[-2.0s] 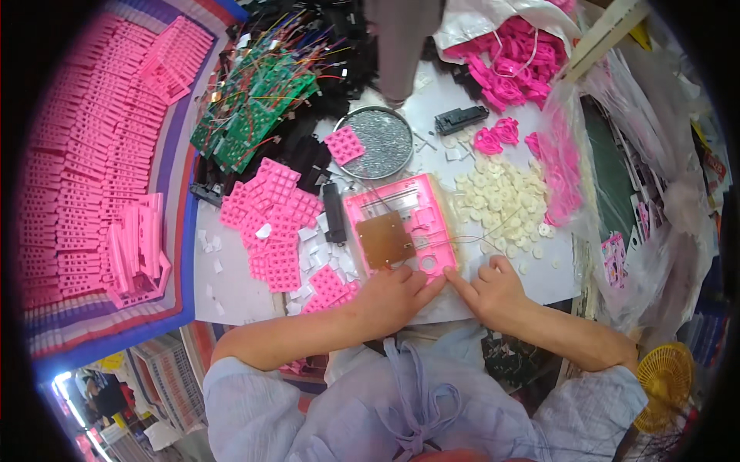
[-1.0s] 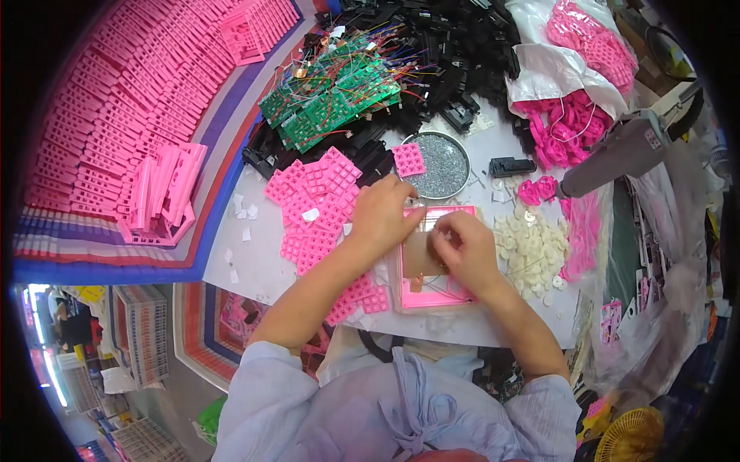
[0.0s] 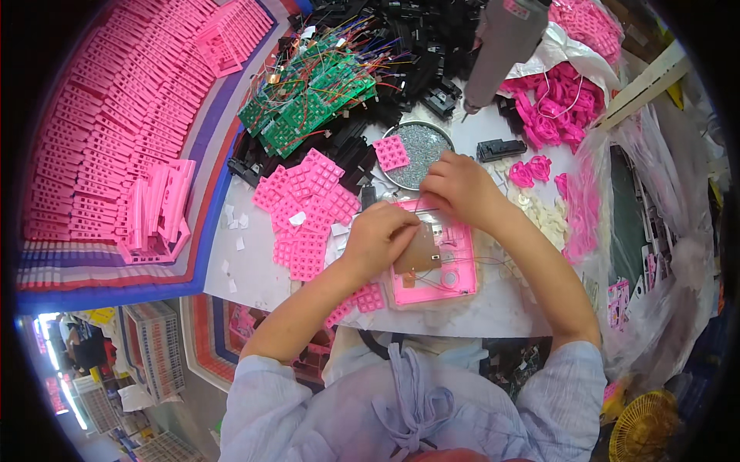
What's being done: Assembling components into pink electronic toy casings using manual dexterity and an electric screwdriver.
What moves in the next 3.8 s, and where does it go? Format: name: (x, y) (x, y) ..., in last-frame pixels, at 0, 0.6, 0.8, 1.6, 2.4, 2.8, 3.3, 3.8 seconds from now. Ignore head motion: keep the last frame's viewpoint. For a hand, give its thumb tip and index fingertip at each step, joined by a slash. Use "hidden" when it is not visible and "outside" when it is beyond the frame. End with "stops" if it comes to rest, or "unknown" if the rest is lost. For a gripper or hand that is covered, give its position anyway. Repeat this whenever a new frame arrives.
left hand: (415, 230)/(417, 222) (423, 224)/(420, 221) (432, 229)/(433, 223) (433, 227)/(429, 222) (440, 223)/(441, 218) (441, 225)/(443, 220) (409, 229)/(416, 218) (401, 199)/(394, 192)
right hand: (433, 199)/(429, 191) (446, 259)/(446, 251) (448, 258)/(449, 250) (448, 229)/(448, 220) (452, 251)/(447, 235) (449, 251)/(443, 232) (469, 251)/(461, 232) (451, 247)/(446, 230)

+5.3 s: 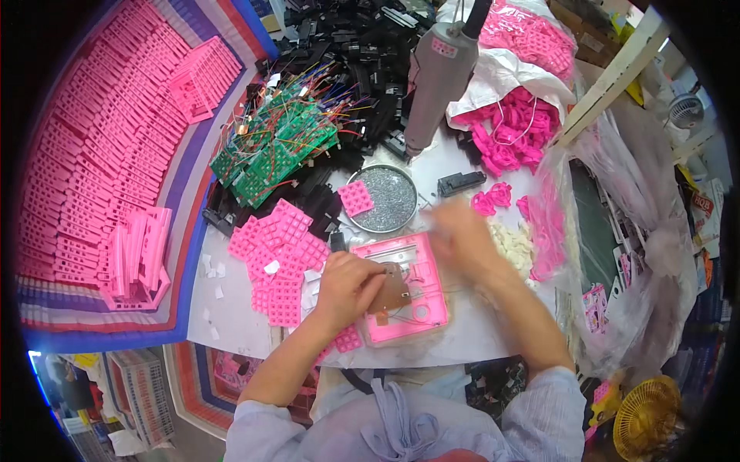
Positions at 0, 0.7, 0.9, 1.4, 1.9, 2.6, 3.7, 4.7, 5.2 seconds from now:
black plastic motor module: (460, 184) (405, 273) (405, 278) (407, 281) (396, 285) (412, 277) (417, 274) (405, 288) (406, 292)
grey electric screwdriver: (436, 83) (436, 83) (436, 83) (436, 83) (436, 83) (566, 151) (537, 290) (502, 280) (489, 298)
left hand: (381, 278)/(380, 271) (378, 276)/(376, 271) (382, 277)/(382, 272) (381, 293)/(387, 282) (392, 275)/(388, 269) (391, 206)/(384, 205) (407, 296)/(407, 290) (393, 309)/(389, 278) (394, 312)/(389, 283)
right hand: (438, 232)/(427, 216) (420, 283)/(418, 258) (419, 292)/(413, 264) (417, 294)/(403, 273) (417, 293)/(407, 275) (545, 160)/(549, 120) (460, 310)/(469, 284) (414, 293)/(422, 274) (399, 301)/(405, 291)

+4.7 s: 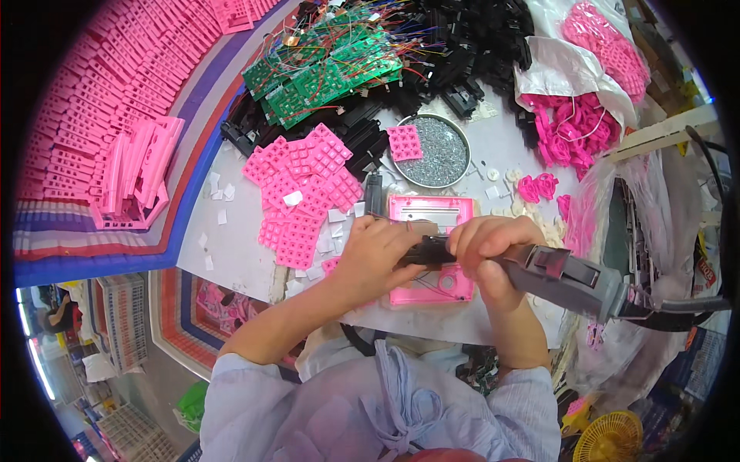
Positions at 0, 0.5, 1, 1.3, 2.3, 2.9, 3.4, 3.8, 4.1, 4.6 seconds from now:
black plastic motor module: (428, 251) (426, 255) (424, 261) (424, 262) (431, 211) (432, 211) (439, 209) stops
grey electric screwdriver: (549, 275) (532, 289) (519, 274) (516, 266) (610, 233) (610, 233) (569, 102) (541, 124) (560, 165) (584, 249)
left hand: (417, 272)/(422, 238) (417, 275)/(421, 243) (415, 281)/(417, 254) (416, 280)/(417, 253) (416, 253)/(410, 204) (417, 255)/(417, 213) (440, 164)/(436, 157) (439, 156)/(433, 152) (447, 148)/(438, 146) (446, 248)/(447, 243)
right hand: (471, 266)/(488, 249) (449, 271)/(462, 261) (430, 270)/(442, 260) (434, 274)/(444, 255) (447, 195)/(466, 214) (452, 230)/(455, 204) (551, 127)/(553, 95) (505, 156)/(507, 125) (524, 225)/(502, 141) (505, 248)/(519, 201)

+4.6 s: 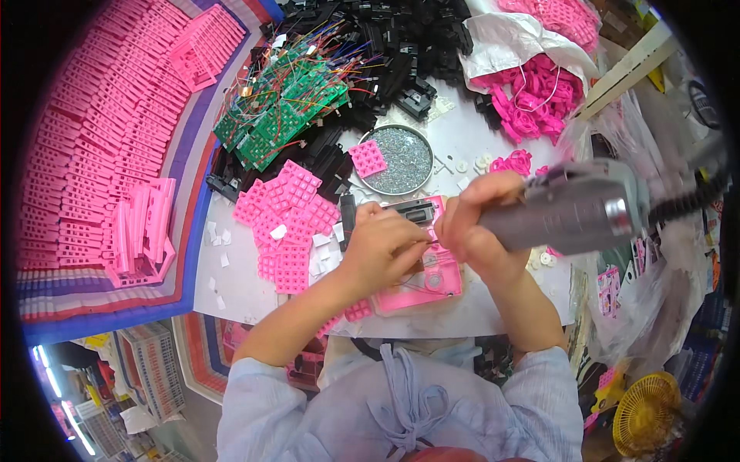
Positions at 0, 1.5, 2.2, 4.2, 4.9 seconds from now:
pink toy casing with brown circuit board: (416, 259) (406, 247) hidden hidden hidden
black plastic motor module: (410, 213) (381, 206) hidden hidden hidden
grey electric screwdriver: (549, 217) (547, 82) stops
dark pink plastic knob: (502, 167) (502, 167) (431, 260) stops
pink toy casing with keypad holes: hidden hidden hidden (369, 269) (358, 256)
left hand: (423, 249)/(423, 244) (373, 224)/(373, 178) (332, 332)/(331, 312) (343, 273)/(339, 229) (331, 257)/(332, 225)
right hand: (455, 237)/(460, 188) (494, 125)/(490, 105) (436, 250)/(443, 246) (587, 237)/(587, 230) (671, 252)/(672, 253)

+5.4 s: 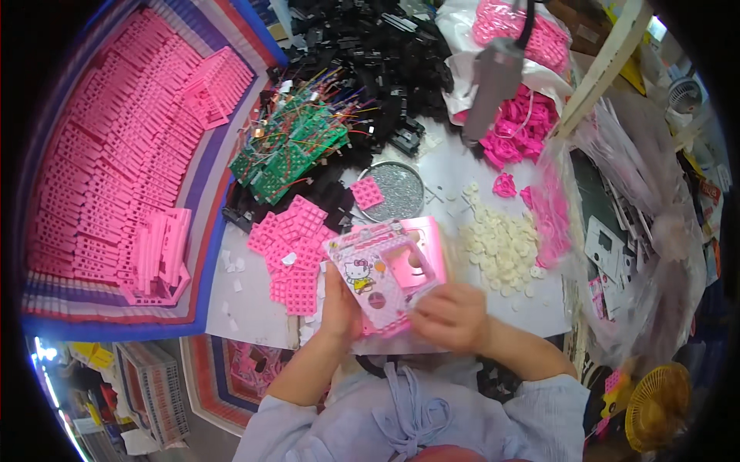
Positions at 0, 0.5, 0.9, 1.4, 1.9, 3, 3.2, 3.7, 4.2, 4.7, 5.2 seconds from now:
pink toy casing with keypad holes: (407, 263) (391, 256) (372, 266) (399, 306) (416, 267) (403, 281) (403, 276) (401, 290) (395, 296) (381, 283) (381, 266)
printed Hello Kitty face card: (382, 275) (371, 265) (412, 293) (382, 297) (407, 278) (391, 291) (386, 288) (389, 299) (386, 307) (379, 295) (380, 279)
left hand: (333, 261)/(367, 249) (340, 262)/(351, 246) (346, 306)/(359, 263) (327, 272)/(358, 260) (403, 289)/(349, 232) (396, 303)/(340, 242) (394, 302)/(333, 239) (392, 313)/(344, 250) (388, 319)/(341, 255) (328, 262)/(342, 254) (323, 242)/(341, 246)
right hand: (425, 322)/(423, 317) (431, 293)/(434, 245) (422, 272)/(424, 254) (418, 295)/(437, 242) (428, 301)/(441, 252) (411, 329)/(416, 269) (408, 328)/(419, 264) (410, 329)/(409, 278) (408, 339)/(402, 283) (412, 333)/(408, 284) (419, 325)/(417, 284)

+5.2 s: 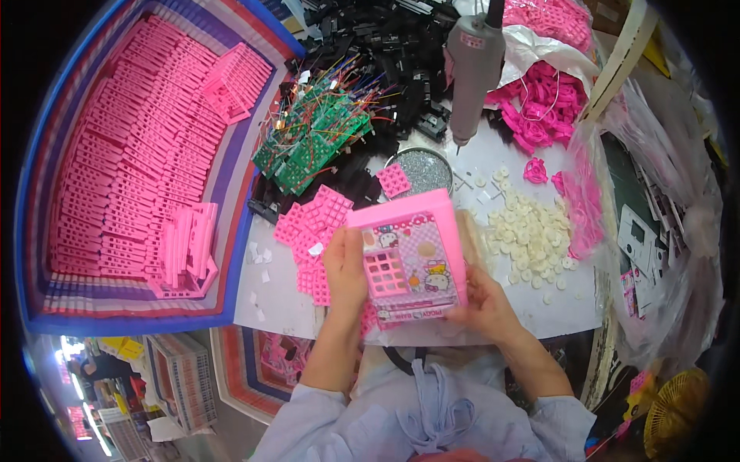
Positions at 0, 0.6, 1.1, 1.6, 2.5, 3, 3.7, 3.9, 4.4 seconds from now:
pink toy casing with keypad holes: (407, 256) (398, 259) (427, 252) (444, 264) (437, 266) stops
printed Hello Kitty face card: (407, 269) (391, 272) (421, 267) hidden hidden hidden hidden hidden hidden
small white plastic disc: hidden hidden hidden hidden hidden hidden (457, 302) (457, 294) (455, 269)
left hand: (348, 232)/(367, 236) (361, 268)/(336, 229) (354, 254)/(378, 254) (395, 264)/(403, 248) (397, 269)/(411, 253) (437, 305)/(446, 286) (455, 321)/(454, 320) (450, 318)/(447, 319) (446, 299)/(448, 276)
right hand: (446, 317)/(445, 274) (436, 323)/(439, 291) (455, 274)/(450, 251) (479, 258)/(467, 235) (475, 281)/(465, 245) (499, 215)/(502, 207) (462, 312)/(466, 303) (457, 317)/(460, 307) (468, 270)/(468, 264)

